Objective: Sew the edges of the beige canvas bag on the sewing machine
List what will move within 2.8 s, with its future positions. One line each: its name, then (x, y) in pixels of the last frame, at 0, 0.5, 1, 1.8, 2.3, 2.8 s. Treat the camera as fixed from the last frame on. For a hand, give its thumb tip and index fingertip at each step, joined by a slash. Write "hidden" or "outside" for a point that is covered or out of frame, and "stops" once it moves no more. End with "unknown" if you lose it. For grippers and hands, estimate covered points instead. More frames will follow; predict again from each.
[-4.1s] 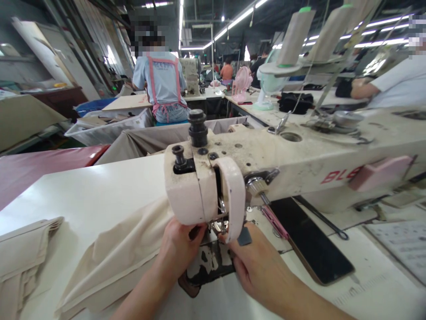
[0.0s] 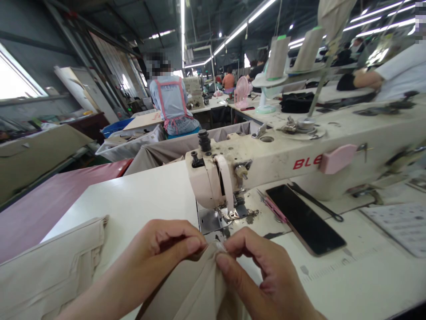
beige canvas bag: (198, 292) (207, 288) (207, 302) (211, 306) (212, 306) (208, 297)
right hand: (221, 260)/(222, 266) (222, 255)/(229, 274) (221, 270)/(220, 278) (232, 295)/(224, 289) (234, 298)/(230, 303) (234, 274)/(221, 266)

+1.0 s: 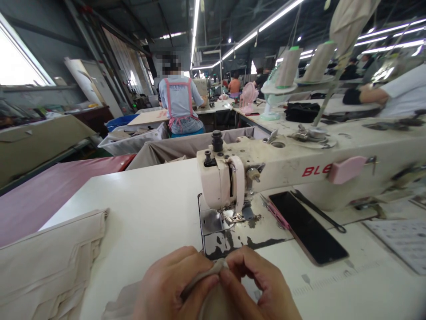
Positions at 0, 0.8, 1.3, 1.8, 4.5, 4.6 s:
beige canvas bag: (212, 300) (214, 305) (215, 305) (211, 296) (202, 254) (201, 255)
left hand: (212, 270)/(213, 291) (221, 286)/(220, 303) unknown
right hand: (226, 269)/(225, 278) (235, 297)/(227, 290) (237, 299)/(233, 304) (238, 276)/(225, 266) (233, 231)/(223, 234) (232, 232)/(222, 234)

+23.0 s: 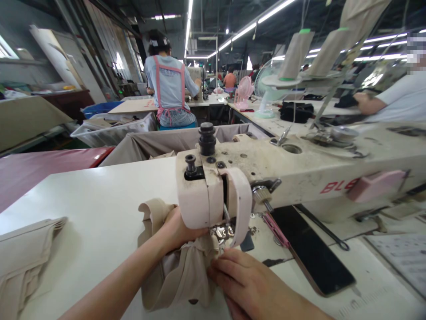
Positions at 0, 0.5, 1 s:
beige canvas bag: (176, 262) (176, 238) (167, 226)
right hand: (227, 290)/(207, 276) (236, 295)/(207, 257) (231, 300)/(207, 264)

